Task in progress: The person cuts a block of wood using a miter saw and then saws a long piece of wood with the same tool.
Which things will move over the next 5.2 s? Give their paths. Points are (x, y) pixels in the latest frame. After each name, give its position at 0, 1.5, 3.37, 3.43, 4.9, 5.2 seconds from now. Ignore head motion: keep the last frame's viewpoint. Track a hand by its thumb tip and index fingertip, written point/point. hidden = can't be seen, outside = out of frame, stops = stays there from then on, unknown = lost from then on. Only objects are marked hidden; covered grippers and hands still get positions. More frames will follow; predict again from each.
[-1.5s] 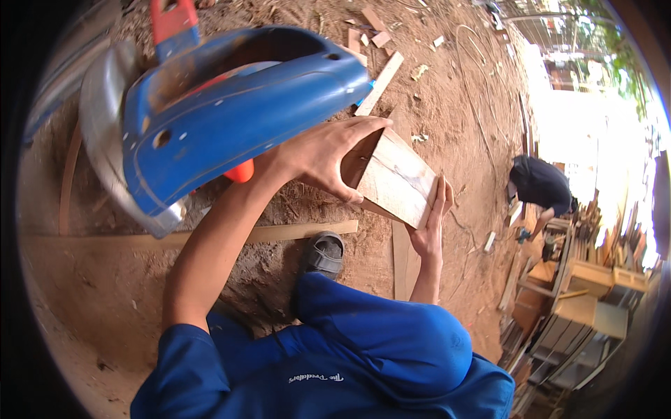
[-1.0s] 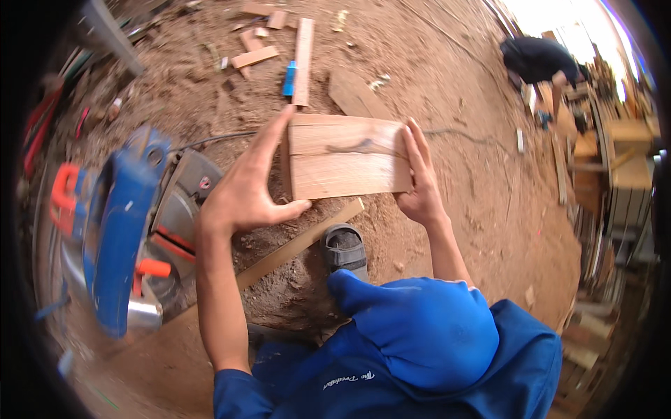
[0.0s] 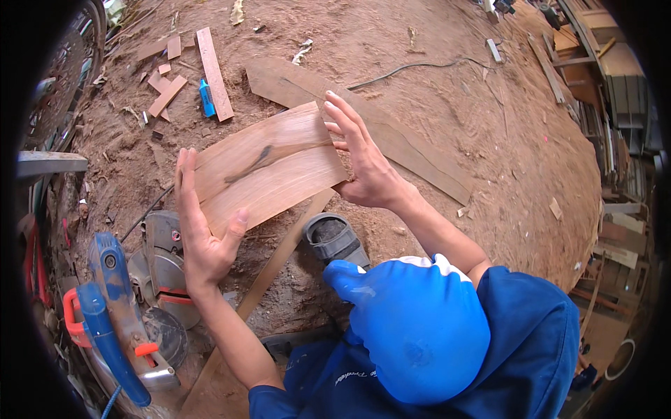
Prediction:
stack of short thin wooden boards: (268, 168) (273, 168) (270, 162) (267, 164) (302, 178) (266, 169)
wide thin wooden plank: (372, 126) (421, 35) outside outside hidden outside
left hand: (245, 211)/(190, 152) (251, 198)/(190, 147) (255, 182)/(201, 135) (259, 188)/(198, 138) (251, 185)/(183, 137) (266, 193)/(196, 139)
right hand: (336, 184)/(326, 104) (442, 16)/(453, 5) (359, 6)/outside (353, 10)/outside unknown

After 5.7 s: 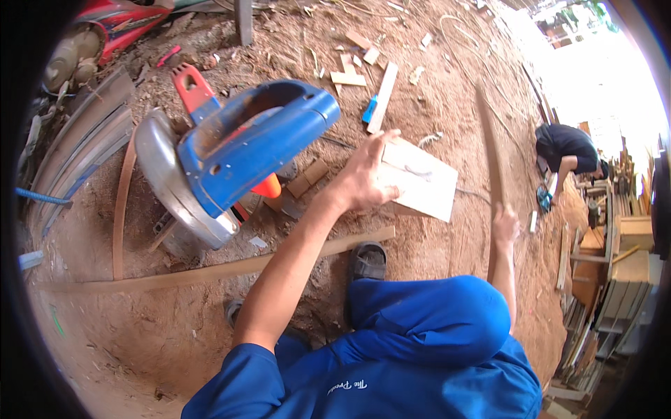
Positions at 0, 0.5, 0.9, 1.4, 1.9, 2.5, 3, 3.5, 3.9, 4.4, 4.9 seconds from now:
stack of short thin wooden boards: (417, 180) (418, 182) (418, 184) (420, 184) (400, 187) (385, 189) (394, 183) (396, 192) (379, 202) (409, 212) (379, 196)
wide thin wooden plank: (494, 178) (450, 179) stops
left hand: (399, 191)/(396, 129) (401, 195)/(397, 131) (387, 216)/(388, 145) (385, 196)/(393, 169) (387, 187)/(392, 174) (379, 180)/(380, 175) (347, 158)/(350, 145) (360, 158)/(364, 152) (361, 172)/(371, 172) (414, 213)/(415, 185) (379, 203)/(370, 168)
right hand: (499, 204)/(504, 207) (411, 226)/(421, 197) (416, 211)/(416, 202) (421, 209)/(416, 202) (419, 210)/(417, 182) (395, 220)/(389, 199) (432, 204)/(434, 191) (414, 193)/(433, 164) (388, 198)/(413, 159) (377, 219)/(391, 186) (369, 209)/(381, 185)

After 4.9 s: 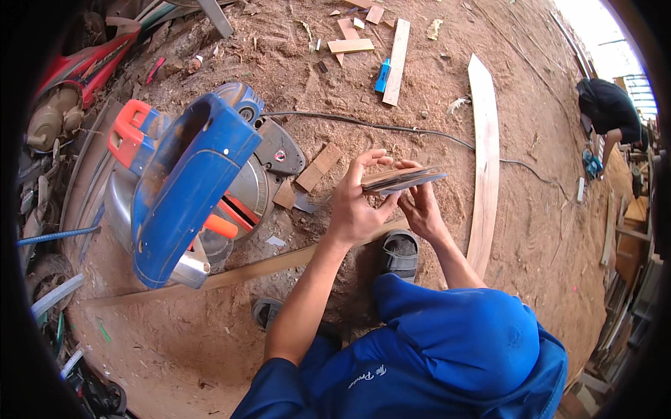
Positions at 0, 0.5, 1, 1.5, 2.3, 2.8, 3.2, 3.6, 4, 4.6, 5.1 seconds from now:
stack of short thin wooden boards: (401, 181) (401, 193) (416, 183) (411, 179) (395, 189) (371, 218) (296, 292) (148, 274) (111, 227) (113, 236) (113, 236)
long narrow wooden strip: (246, 272) (246, 272) (246, 272) (246, 272) (246, 272) (246, 272) (246, 272) (210, 276) (187, 281) (218, 272) (227, 279)
left hand: (399, 193)/(382, 152) (392, 206)/(369, 163) (367, 200)/(339, 168) (357, 189)/(352, 171) (387, 196)/(364, 192) (365, 234)/(334, 221) (287, 301)/(265, 286) (129, 293)/(132, 291) (129, 256)/(128, 263) (195, 293)/(183, 276) (192, 303)/(181, 288)
right hand: (393, 195)/(405, 166) (398, 195)/(403, 178) (421, 194)/(420, 183) (413, 197)/(409, 184) (409, 203)/(407, 186) (397, 230)/(386, 204) (363, 270)/(355, 261) (341, 254)/(339, 250) (337, 252)/(338, 246) (349, 254)/(340, 239) (353, 247)/(344, 231)

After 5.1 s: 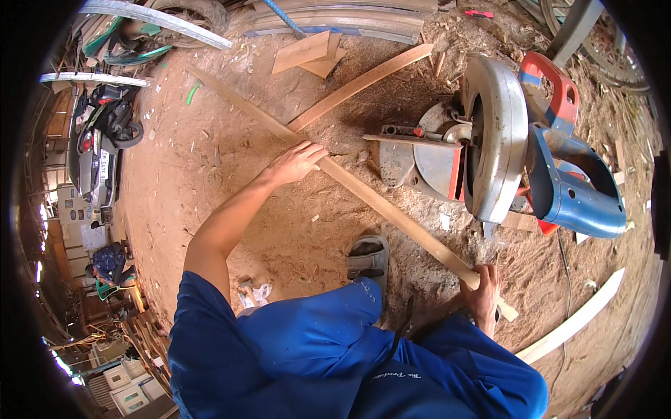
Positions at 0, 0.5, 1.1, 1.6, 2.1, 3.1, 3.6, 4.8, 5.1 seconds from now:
long narrow wooden strip: (356, 189) (364, 177) (383, 176) (390, 204) (426, 231) (463, 231) (478, 252) (484, 212) (488, 192)
left hand: (317, 170)/(325, 152) (307, 155)/(305, 150) (319, 152)/(326, 136) (369, 206)/(386, 192) (454, 273)/(464, 259) (320, 182)/(330, 161) (299, 173)/(299, 165) (335, 173)/(345, 159) (340, 161)/(345, 144)
right hand: (465, 283)/(476, 269) (485, 270)/(487, 264) (513, 286)/(517, 276) (529, 331)/(555, 289) (507, 315)/(513, 292) (532, 271)/(536, 254) (520, 278)/(528, 262) (514, 238)/(517, 223) (515, 220)/(521, 200)

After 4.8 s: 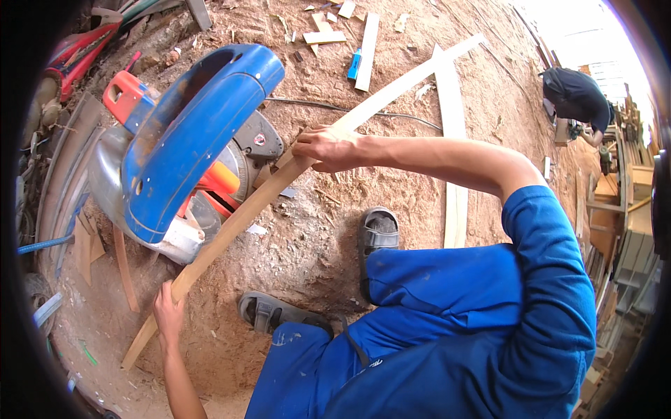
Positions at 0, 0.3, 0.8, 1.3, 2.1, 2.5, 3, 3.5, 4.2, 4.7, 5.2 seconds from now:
long narrow wooden strip: (294, 168) (278, 153) (269, 140) (269, 137) (227, 173) (228, 172) (212, 190) (236, 146) stops
dark gray sandal: (270, 314) (270, 314) (270, 314) (270, 314) (270, 314) (270, 314) (270, 314) (270, 314) (269, 313) (208, 317) (208, 334)
left hand: (180, 298)/(171, 283) (171, 287)/(159, 275) (170, 288)/(152, 271) (170, 283)/(154, 266) (174, 272)/(156, 262) (173, 274)/(155, 265) (171, 276)/(153, 265) (203, 307)/(192, 297) (243, 311)/(234, 301) (179, 316)/(171, 307) (182, 337)/(172, 331)
right hand: (312, 164)/(297, 155) (296, 154)/(279, 138) (295, 138)/(280, 118) (299, 120)/(283, 102) (297, 90)/(281, 75) (300, 83)/(282, 68) (294, 95)/(275, 81) (339, 92)/(325, 76) (287, 177)/(278, 170) (306, 186)/(296, 182) (325, 214)/(318, 216)

